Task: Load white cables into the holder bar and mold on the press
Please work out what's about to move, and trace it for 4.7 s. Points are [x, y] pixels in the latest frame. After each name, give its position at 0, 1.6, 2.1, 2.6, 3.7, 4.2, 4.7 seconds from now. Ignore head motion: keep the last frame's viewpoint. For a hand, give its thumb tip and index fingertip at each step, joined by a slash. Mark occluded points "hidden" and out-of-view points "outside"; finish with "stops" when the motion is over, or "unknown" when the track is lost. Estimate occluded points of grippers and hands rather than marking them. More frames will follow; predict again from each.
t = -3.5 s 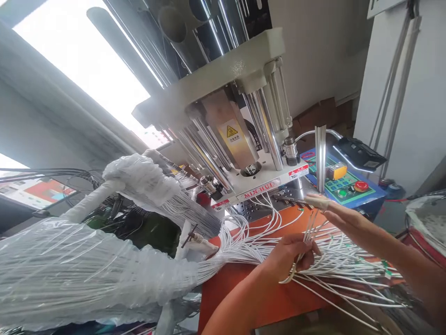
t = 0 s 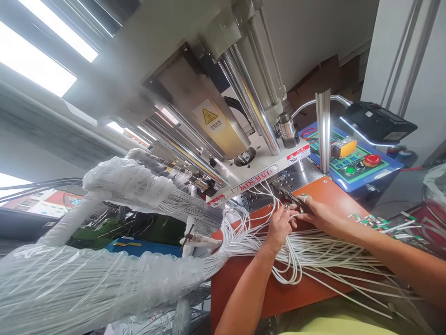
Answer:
left hand: [291, 208]/[297, 209] [292, 212]/[297, 210] [291, 213]/[296, 212] [291, 212]/[296, 212] [282, 200]/[283, 198] [285, 205]/[284, 204] [286, 206]/[289, 204]

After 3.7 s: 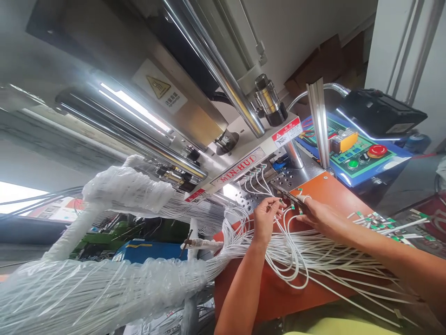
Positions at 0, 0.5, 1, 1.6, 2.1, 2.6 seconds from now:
left hand: [279, 202]/[281, 199] [282, 207]/[282, 205] [284, 206]/[288, 204] [282, 210]/[278, 203] [254, 204]/[251, 203] [265, 214]/[267, 209]

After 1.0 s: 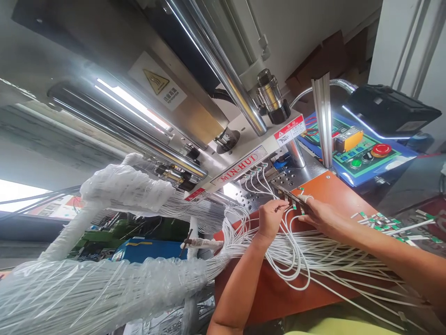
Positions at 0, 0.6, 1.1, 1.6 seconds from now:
left hand: [286, 206]/[290, 204] [284, 209]/[280, 203] [256, 204]/[253, 203] [267, 214]/[269, 209]

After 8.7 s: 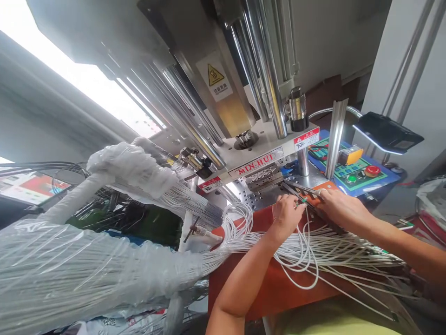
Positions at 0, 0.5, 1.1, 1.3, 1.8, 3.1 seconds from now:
metal holder bar: [308, 190] [326, 197] stops
single white cable: [280, 247] [288, 212] [287, 225] stops
left hand: [305, 206]/[302, 204] [281, 185]/[279, 188] [287, 202]/[292, 203] [287, 201]/[292, 203] [287, 201]/[290, 202] [288, 200]/[294, 188]
right hand: [321, 205]/[321, 203] [316, 221]/[316, 214] [312, 221]/[312, 212] [312, 220]/[313, 212] [313, 218]/[318, 217] [310, 216]/[319, 217]

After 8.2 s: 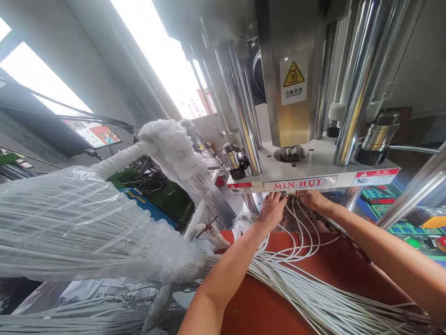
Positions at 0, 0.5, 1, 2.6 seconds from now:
left hand: [284, 207]/[290, 197] [283, 208]/[295, 196] [297, 201]/[300, 195] [301, 202]/[304, 199]

